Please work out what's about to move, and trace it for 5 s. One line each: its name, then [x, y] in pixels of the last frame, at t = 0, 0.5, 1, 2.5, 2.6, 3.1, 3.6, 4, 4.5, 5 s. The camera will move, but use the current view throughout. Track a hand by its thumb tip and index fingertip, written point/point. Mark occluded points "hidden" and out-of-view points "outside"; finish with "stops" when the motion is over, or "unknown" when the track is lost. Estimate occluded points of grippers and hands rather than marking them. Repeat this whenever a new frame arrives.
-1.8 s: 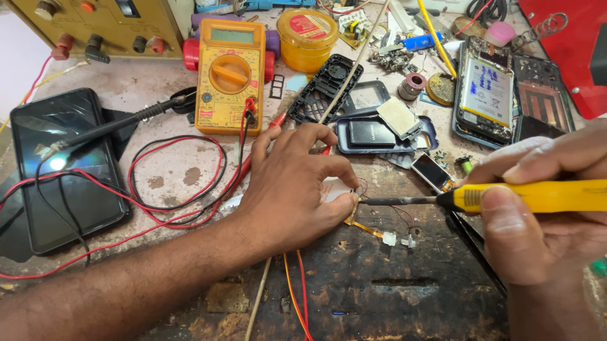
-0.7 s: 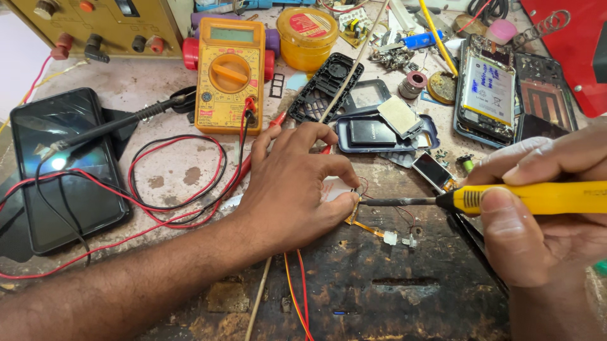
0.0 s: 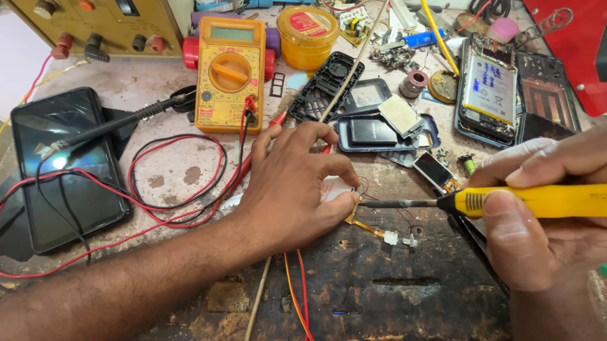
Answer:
left hand: [351, 203]/[350, 190] [348, 208]/[348, 189] [349, 207]/[349, 189] [336, 226]/[352, 188] [339, 225]/[353, 187] [345, 211]/[349, 188] stops

